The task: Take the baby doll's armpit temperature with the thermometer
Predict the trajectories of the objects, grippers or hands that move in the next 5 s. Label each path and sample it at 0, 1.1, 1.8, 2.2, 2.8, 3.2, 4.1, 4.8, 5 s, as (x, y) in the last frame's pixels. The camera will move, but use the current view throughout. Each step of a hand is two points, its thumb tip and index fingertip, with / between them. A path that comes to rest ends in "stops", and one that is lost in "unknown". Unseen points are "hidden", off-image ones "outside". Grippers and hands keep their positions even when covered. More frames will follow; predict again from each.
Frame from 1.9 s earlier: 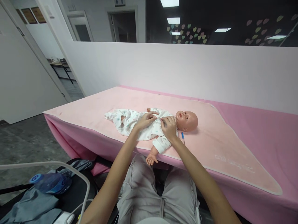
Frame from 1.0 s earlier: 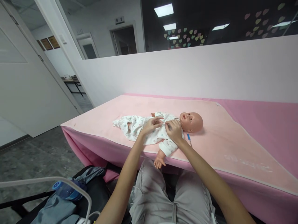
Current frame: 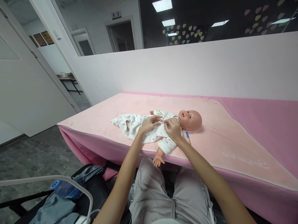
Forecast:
left hand: (162, 124)/(163, 118) (161, 124)/(163, 117) (159, 120)/(162, 121) (151, 121)/(152, 126) (150, 127)/(152, 127) (151, 124)/(153, 124) (154, 127)/(151, 127) (154, 127)/(154, 124) (153, 126)/(154, 125)

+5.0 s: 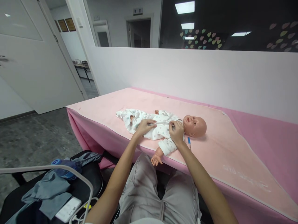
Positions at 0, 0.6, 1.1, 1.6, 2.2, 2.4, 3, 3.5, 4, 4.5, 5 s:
blue-tipped thermometer: (189, 143) (189, 143) (189, 143) (189, 143) (189, 145) (190, 145) (190, 148) (181, 119) hidden hidden hidden
left hand: (157, 126)/(158, 124) (155, 123)/(156, 124) (156, 125)/(155, 125) (156, 125)/(155, 124) (154, 123)/(156, 122) (152, 124)/(155, 125) (174, 120)/(175, 119) (169, 113)/(170, 116) (167, 103)/(168, 107) (168, 112)/(165, 115) (167, 111)/(164, 115)
right hand: (172, 125)/(169, 125) (171, 124)/(169, 125) (171, 124)/(169, 124) (171, 124)/(169, 124) (188, 151)/(190, 146) (189, 152)/(190, 147) (192, 153)/(190, 150) (185, 119)/(181, 117) (175, 115)/(172, 115) (176, 126)/(175, 122) (198, 114)/(195, 117)

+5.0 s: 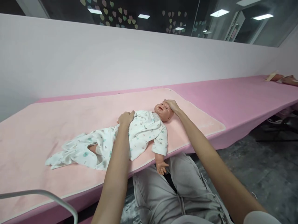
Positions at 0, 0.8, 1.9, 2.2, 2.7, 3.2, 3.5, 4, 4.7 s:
left hand: (134, 111)/(132, 115) (132, 111)/(129, 116) (131, 113)/(131, 117) (132, 112)/(131, 116) (132, 112)/(130, 116) (132, 112)/(130, 115) (131, 113)/(128, 115) (154, 116)/(150, 114) (143, 108)/(144, 109)
right hand: (164, 99)/(163, 103) (170, 103)/(164, 105) (172, 105)/(173, 106) (172, 105)/(174, 107) (172, 105)/(173, 107) (172, 105)/(170, 106) (171, 105)/(169, 106) (176, 101)/(174, 101) (149, 114)/(146, 114)

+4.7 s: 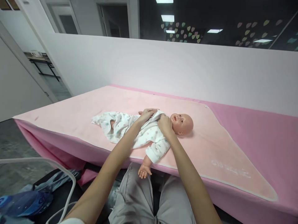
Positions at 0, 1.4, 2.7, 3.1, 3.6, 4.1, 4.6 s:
left hand: (158, 111)/(159, 112) (164, 121)/(165, 122) stops
right hand: (162, 119)/(161, 118) (194, 151)/(193, 153) (165, 125)/(161, 123) stops

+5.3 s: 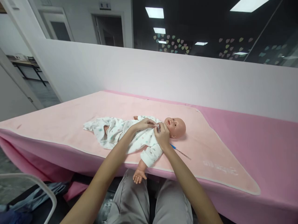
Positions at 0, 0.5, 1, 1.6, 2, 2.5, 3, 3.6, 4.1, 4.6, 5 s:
left hand: (156, 128)/(158, 128) (154, 128)/(158, 127) (154, 128)/(156, 125) (152, 125)/(153, 125) (145, 133)/(146, 129) (146, 131)/(148, 128) stops
right hand: (158, 127)/(156, 126) (158, 128)/(155, 126) (159, 128)/(156, 126) (159, 128)/(154, 125) (148, 131)/(144, 129) (148, 129)/(145, 129) (148, 131)/(146, 131) (149, 130)/(146, 127) stops

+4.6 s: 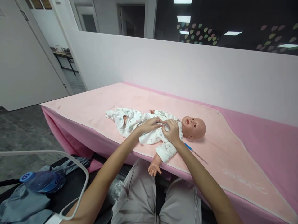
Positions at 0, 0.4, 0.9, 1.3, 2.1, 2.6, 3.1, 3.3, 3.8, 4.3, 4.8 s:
left hand: (162, 125)/(164, 125) (163, 125)/(163, 125) (162, 125)/(163, 124) (161, 125)/(162, 125) (150, 128)/(153, 125) (151, 129)/(154, 126) (150, 126)/(154, 126) (150, 126)/(153, 126) (149, 126)/(152, 125) (159, 117)/(162, 118) (171, 119)/(172, 118)
right hand: (164, 126)/(162, 124) (164, 126)/(162, 124) (165, 126)/(163, 124) (165, 126)/(162, 125) (152, 127)/(151, 125) (154, 127)/(153, 127) (154, 126)/(153, 127) (154, 126)/(152, 126) (179, 136)/(177, 132) (204, 159)/(203, 160) (200, 148)/(199, 156)

